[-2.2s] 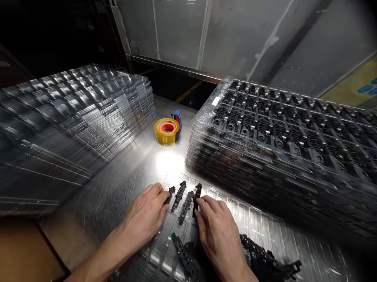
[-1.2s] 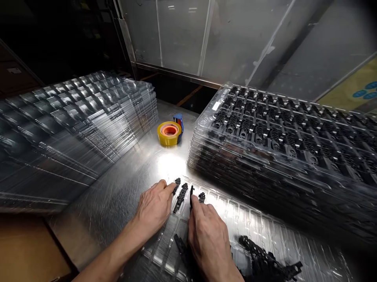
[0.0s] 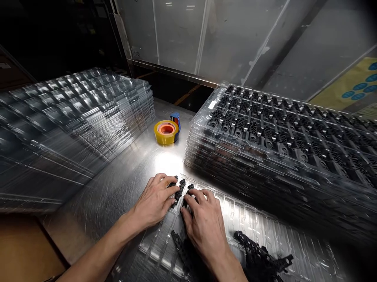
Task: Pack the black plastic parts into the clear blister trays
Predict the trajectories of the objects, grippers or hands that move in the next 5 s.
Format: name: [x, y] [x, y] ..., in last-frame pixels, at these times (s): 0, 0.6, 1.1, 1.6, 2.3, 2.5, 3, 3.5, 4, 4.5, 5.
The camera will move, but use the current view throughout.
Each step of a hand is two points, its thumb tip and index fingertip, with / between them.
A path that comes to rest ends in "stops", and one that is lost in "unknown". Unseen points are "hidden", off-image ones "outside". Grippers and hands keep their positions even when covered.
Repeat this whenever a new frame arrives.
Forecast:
black plastic part: [174, 181] [172, 186] [171, 188] [171, 194] stops
black plastic part: [198, 200] [198, 202] [198, 205] [204, 208] stops
black plastic part: hidden hidden hidden outside [237, 228] [232, 223] [237, 230] outside stops
black plastic part: hidden hidden hidden outside [259, 255] [286, 267] stops
black plastic part: hidden hidden hidden hidden hidden hidden hidden outside [241, 228] [234, 222] [235, 220]
black plastic part: hidden hidden hidden hidden hidden hidden hidden outside [284, 259] [244, 229] [247, 232]
left hand: [173, 197]/[183, 190] [167, 195]/[176, 192] [167, 197]/[176, 193] [194, 234]/[202, 229] [207, 207]/[201, 211] [207, 205]/[200, 207] [209, 207]/[205, 208] [241, 270]/[245, 280] [230, 227]/[230, 224] [236, 243]/[227, 241] [228, 228]/[229, 229]
right hand: [186, 207]/[182, 199] [199, 209]/[195, 200] [205, 217]/[200, 204] [247, 254]/[241, 239] [224, 214]/[218, 209] [241, 228]/[235, 220] [269, 262]/[255, 243] outside [272, 241]/[267, 251] [245, 228]/[241, 211] [248, 229]/[244, 226]

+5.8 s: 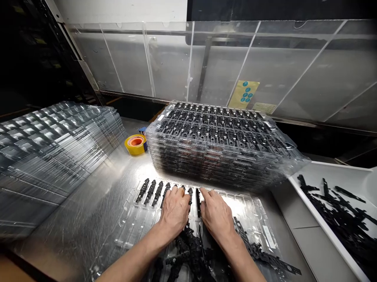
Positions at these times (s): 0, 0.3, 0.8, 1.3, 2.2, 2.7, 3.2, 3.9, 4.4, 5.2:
black plastic part: hidden hidden hidden hidden [200, 244] [198, 208] [205, 204] [208, 203] stops
black plastic part: hidden hidden hidden hidden [242, 232] [229, 212] [214, 203] [217, 204] stops
black plastic part: hidden hidden hidden hidden hidden hidden hidden [225, 240] [226, 197] [222, 203]
black plastic part: hidden hidden hidden hidden hidden hidden hidden [239, 251] [242, 207] [232, 204]
left hand: [187, 204]/[188, 203] [187, 203]/[189, 202] [188, 204]/[188, 202] [187, 203]/[190, 201] [194, 252]/[196, 251] [196, 194]/[201, 194] [203, 196]/[207, 190] [218, 239]/[220, 240] [232, 199]/[230, 201] [221, 189]/[221, 190]
right hand: [207, 201]/[200, 192] [198, 202]/[198, 201] [205, 199]/[201, 193] [198, 208]/[197, 198] [244, 239]/[245, 240] [244, 212]/[231, 213] [215, 199]/[211, 192] [232, 249]/[225, 243] [251, 209]/[243, 208] [235, 215]/[231, 207]

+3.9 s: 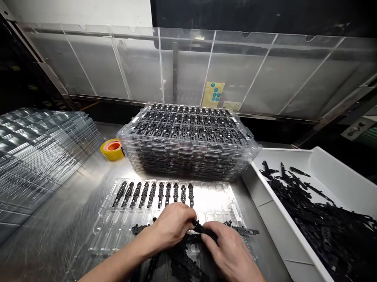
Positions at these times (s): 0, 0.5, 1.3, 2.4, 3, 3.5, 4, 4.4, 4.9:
black plastic part: [197, 226] [196, 187] [198, 195] [201, 198] stops
black plastic part: [208, 233] [212, 194] [206, 193] [208, 196] stops
black plastic part: hidden hidden hidden [216, 189] [214, 186] [212, 187] [216, 201] stops
black plastic part: hidden hidden hidden [242, 222] [221, 189] [220, 192] [224, 201] stops
left hand: [192, 227]/[194, 228] [203, 189]/[202, 191] [198, 183]/[198, 184] [208, 193]/[213, 196] [216, 202]/[220, 203] [217, 197]/[216, 196] [131, 221]/[135, 219] [95, 256]/[98, 238] [167, 237]/[169, 237]
right hand: [205, 233]/[200, 230] [220, 195]/[216, 196] [209, 203]/[207, 197] [248, 223]/[242, 225] [224, 191]/[221, 191] [224, 194]/[219, 189] [198, 225]/[195, 214] [171, 233]/[169, 229] [184, 240]/[180, 233]

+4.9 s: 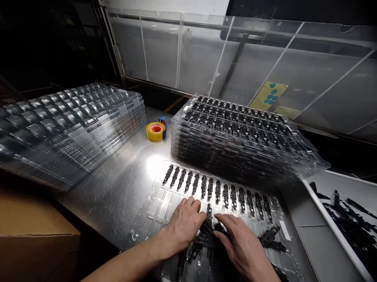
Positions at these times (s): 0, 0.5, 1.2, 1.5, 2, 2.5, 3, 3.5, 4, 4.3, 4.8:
black plastic part: hidden [155, 200] [162, 192] [163, 197] [162, 194] stops
black plastic part: hidden [216, 217] [172, 201] [173, 202] [174, 204] [171, 221] [169, 198] stops
black plastic part: hidden hidden hidden hidden hidden hidden hidden hidden [148, 220] [129, 232] [138, 240]
black plastic part: hidden hidden hidden hidden hidden hidden [196, 215] [174, 229] [167, 258] [147, 254] [148, 245]
left hand: [202, 219]/[203, 220] [145, 191]/[152, 195] [158, 192]/[167, 186] [157, 196]/[163, 198] [172, 205]/[180, 205] [175, 207]/[178, 204] [163, 202]/[166, 196] [160, 201]/[163, 204] [143, 222]/[150, 220] [123, 231]/[133, 224] [136, 230]/[159, 211]
right hand: [219, 228]/[214, 220] [217, 219]/[215, 210] [179, 195]/[178, 197] [181, 196]/[180, 200] [173, 193]/[177, 200] [175, 205]/[180, 214] [204, 213]/[204, 215] [189, 227]/[187, 225] [188, 247]/[185, 239] [152, 256]/[150, 269] [152, 249]/[154, 244]

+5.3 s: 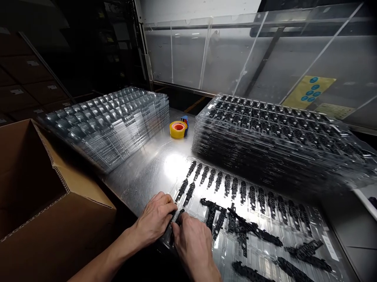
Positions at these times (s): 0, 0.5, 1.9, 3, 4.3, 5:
black plastic part: [171, 217] [173, 212] [173, 207] stops
black plastic part: [178, 219] [182, 217] [199, 218] stops
black plastic part: hidden hidden [241, 226] [219, 202] [211, 194] [210, 198]
black plastic part: hidden hidden hidden [234, 210] [223, 203] [241, 213]
left hand: [168, 212]/[178, 214] [175, 218]/[185, 215] [204, 192]/[203, 193] [226, 203]/[223, 199] [209, 193]/[209, 194] [206, 192]/[206, 197]
right hand: [180, 222]/[180, 225] [189, 221]/[186, 226] [257, 243]/[247, 236] [227, 203]/[223, 205] [216, 216]/[212, 206] [239, 217]/[237, 209]

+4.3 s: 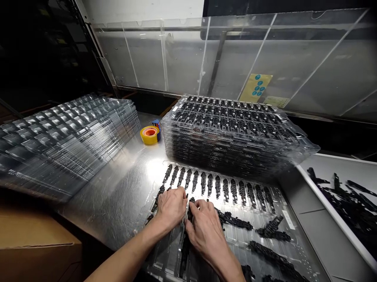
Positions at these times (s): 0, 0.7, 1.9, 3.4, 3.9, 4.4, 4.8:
black plastic part: [186, 198] [189, 205] hidden hidden [210, 207] stops
black plastic part: [191, 208] [206, 216] [206, 216] [206, 216] hidden hidden hidden
black plastic part: hidden [212, 212] [227, 215] [215, 217] stops
black plastic part: hidden hidden [234, 229] [234, 229] [257, 237] [248, 230] [256, 231]
black plastic part: hidden hidden hidden [257, 243] [259, 228] [250, 231] [245, 220]
left hand: [184, 198]/[185, 199] [181, 198]/[183, 202] [199, 208]/[207, 203] [199, 210]/[206, 209] [235, 223]/[230, 226] [229, 220]/[225, 228] [240, 219]/[243, 217]
right hand: [192, 220]/[188, 211] [214, 215]/[212, 207] [228, 213]/[227, 206] [248, 241]/[251, 245] [256, 222]/[259, 231] [251, 215]/[249, 214] [252, 213]/[245, 209]

